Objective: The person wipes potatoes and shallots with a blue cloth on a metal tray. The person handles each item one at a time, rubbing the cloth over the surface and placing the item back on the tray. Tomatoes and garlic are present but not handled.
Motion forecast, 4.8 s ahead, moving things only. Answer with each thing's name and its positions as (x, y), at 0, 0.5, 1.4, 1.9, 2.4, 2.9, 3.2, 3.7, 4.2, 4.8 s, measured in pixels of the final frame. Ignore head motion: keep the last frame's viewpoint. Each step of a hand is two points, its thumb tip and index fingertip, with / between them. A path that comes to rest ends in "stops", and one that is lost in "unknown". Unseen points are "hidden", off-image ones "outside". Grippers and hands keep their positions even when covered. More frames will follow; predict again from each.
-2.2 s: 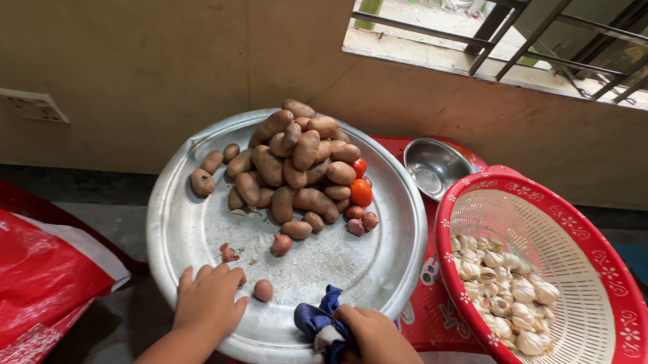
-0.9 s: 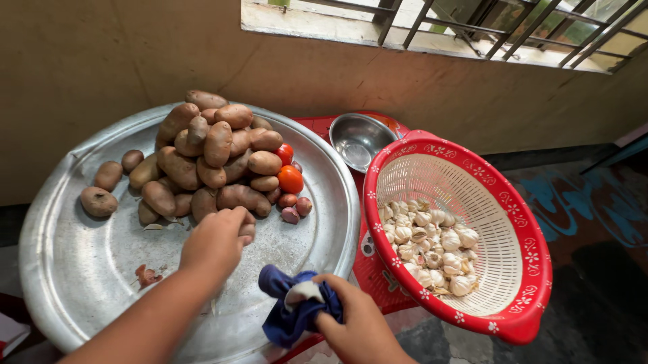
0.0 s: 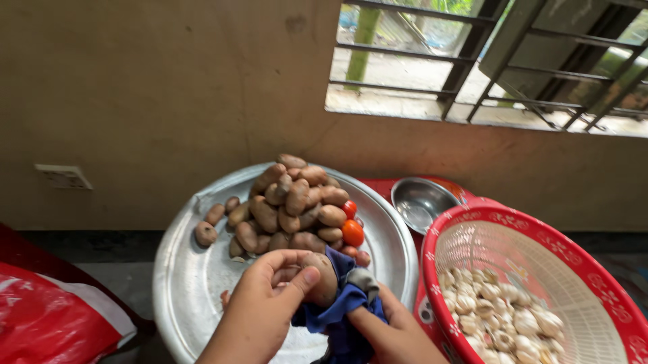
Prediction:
blue cloth: (341, 301) (356, 257) (380, 219) (364, 239) (353, 274) (351, 298) (359, 279) (344, 275) (340, 244) (331, 237)
brown oval potato: (319, 278) (325, 268) (341, 211) (334, 251) (330, 243) (333, 256) (329, 272) (320, 297) (313, 271) (298, 258)
left hand: (313, 271)/(315, 260) (337, 266)/(336, 237) (360, 229)/(345, 187) (358, 266)/(331, 235) (349, 258)/(328, 233) (356, 284)/(343, 240) (350, 307)/(326, 260) (330, 328)/(319, 273) (329, 297)/(306, 262) (306, 286)/(300, 243)
right hand: (351, 310)/(345, 279) (354, 277)/(355, 239) (376, 237)/(378, 217) (373, 261)/(372, 232) (364, 275)/(345, 251) (374, 277)/(338, 258) (368, 280)/(355, 267) (349, 311)/(343, 263) (345, 279)/(346, 232) (336, 276)/(338, 235)

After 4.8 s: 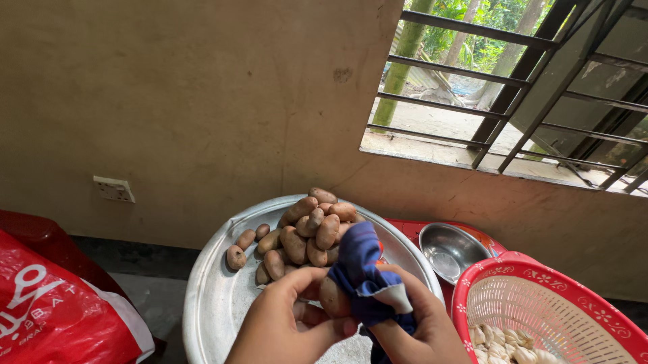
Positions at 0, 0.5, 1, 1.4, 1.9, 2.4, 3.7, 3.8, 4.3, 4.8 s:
blue cloth: (371, 279) (371, 296) (368, 317) (367, 302) (373, 271) (391, 229) (392, 234) (385, 246) (319, 247) (361, 222)
brown oval potato: (336, 296) (323, 305) (329, 320) (330, 304) (339, 263) (357, 227) (358, 226) (356, 228) (295, 220) (350, 280)
left hand: (351, 328)/(344, 283) (335, 335)/(332, 291) (336, 337)/(330, 295) (340, 323)/(335, 282) (346, 278)/(349, 253) (364, 241)/(365, 218) (361, 235)/(366, 210) (354, 234)/(359, 206) (309, 214)/(311, 210) (347, 292)/(351, 252)
right hand: (374, 320)/(376, 278) (368, 323)/(376, 280) (367, 346)/(370, 304) (363, 330)/(366, 296) (370, 291)/(371, 263) (382, 244)/(382, 226) (395, 214)/(394, 191) (395, 212)/(392, 187) (345, 208)/(299, 205) (365, 208)/(379, 173)

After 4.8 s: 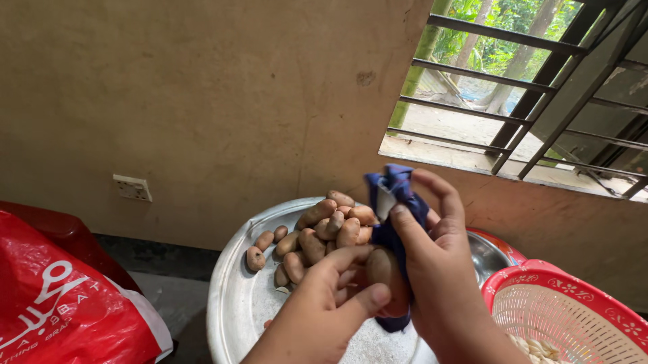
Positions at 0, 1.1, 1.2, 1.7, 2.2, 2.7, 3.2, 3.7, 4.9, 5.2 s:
blue cloth: (395, 222) (359, 270) (346, 287) (339, 281) (344, 280) (352, 287) (362, 280) (362, 303) (392, 273) (375, 297)
brown oval potato: (387, 280) (331, 244) (318, 237) (306, 272) (320, 274) (326, 290) (336, 247) (351, 228) (371, 236) (364, 215)
left hand: (386, 292)/(385, 252) (336, 264)/(336, 226) (321, 258)/(317, 219) (306, 284)/(304, 247) (317, 283)/(320, 253) (324, 305)/(322, 267) (338, 257)/(333, 225) (353, 248)/(339, 216) (382, 243)/(373, 215) (367, 233)/(354, 202)
right hand: (400, 208)/(412, 174) (369, 264)/(365, 230) (358, 271)/(352, 241) (337, 275)/(330, 250) (350, 263)/(343, 246) (360, 265)/(350, 249) (380, 255)/(361, 234) (382, 272)/(363, 258) (407, 246)/(393, 230) (381, 269)/(368, 248)

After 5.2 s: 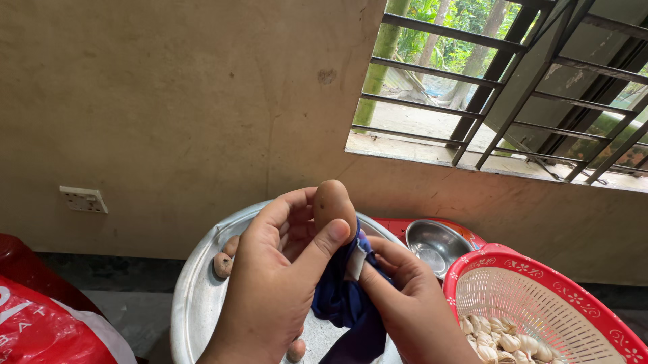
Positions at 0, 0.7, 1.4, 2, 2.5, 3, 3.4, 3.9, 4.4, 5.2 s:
blue cloth: (350, 291) (364, 249) (379, 223) (369, 220) (371, 254) (394, 227) (362, 225) (353, 238) (366, 256) (392, 246)
brown oval potato: (334, 210) (357, 272) (341, 291) (361, 246) (343, 228) (368, 302) (332, 224) (319, 201) (339, 220) (350, 226)
left hand: (337, 229)/(325, 198) (354, 265)/(363, 270) (338, 284)/(338, 278) (348, 251)/(362, 243) (335, 228)/(348, 221) (367, 307)/(377, 305) (335, 237)/(343, 232) (319, 203)/(327, 207) (338, 231)/(339, 223) (349, 242)/(354, 222)
right hand: (355, 263)/(342, 243) (389, 234)/(376, 217) (403, 228)/(394, 216) (394, 227)/(379, 219) (394, 244)/(382, 233) (433, 237)/(419, 230) (387, 247)/(372, 246) (368, 257)/(380, 216) (372, 255)/(373, 237) (408, 249)/(404, 226)

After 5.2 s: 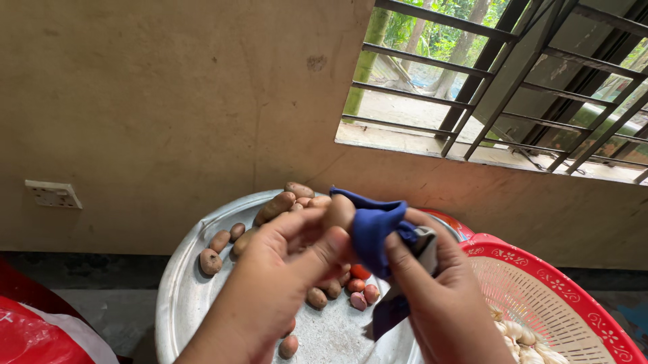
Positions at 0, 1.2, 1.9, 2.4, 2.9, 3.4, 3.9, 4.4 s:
blue cloth: (383, 240) (362, 249) (356, 253) (363, 247) (375, 244) (372, 260) (357, 246) (358, 257)
brown oval potato: (339, 220) (320, 219) (302, 222) (311, 212) (324, 225) (317, 233) (311, 252) (353, 312)
left hand: (339, 238)/(344, 216) (325, 234)/(324, 225) (313, 236)/(299, 221) (315, 232)/(304, 213) (337, 249)/(323, 217) (326, 257)/(314, 225) (318, 262)/(315, 239) (368, 325)/(349, 295)
right hand: (399, 243)/(395, 219) (364, 249)/(366, 223) (362, 263)/(365, 229) (366, 251)/(369, 223) (383, 249)/(383, 219) (372, 262)/(374, 233) (376, 262)/(375, 224) (383, 272)/(385, 239)

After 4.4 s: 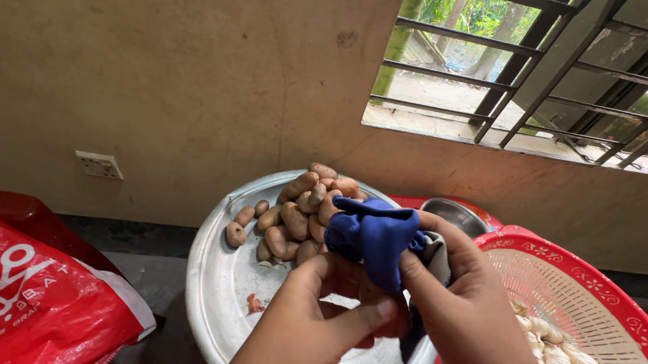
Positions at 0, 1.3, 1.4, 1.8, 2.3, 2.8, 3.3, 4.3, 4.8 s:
blue cloth: (379, 241) (394, 266) (385, 271) (394, 257) (392, 248) (397, 259) (397, 262) (399, 255) (400, 255)
brown oval potato: (371, 294) (359, 261) (342, 249) (359, 258) (385, 285) (368, 257) (356, 228) (359, 224) (364, 228)
left hand: (385, 308)/(368, 277) (366, 265)/(359, 255) (348, 250)/(339, 246) (369, 258)/(364, 253) (384, 296)/(379, 266) (371, 266)/(364, 244) (359, 231)/(344, 225) (369, 238)/(357, 224) (367, 236)/(360, 219)
right hand: (404, 258)/(408, 224) (407, 275)/(401, 250) (400, 284)/(393, 255) (411, 267)/(400, 241) (416, 255)/(411, 234) (413, 265)/(407, 244) (409, 272)/(402, 246) (412, 266)/(407, 242) (415, 264)/(413, 240)

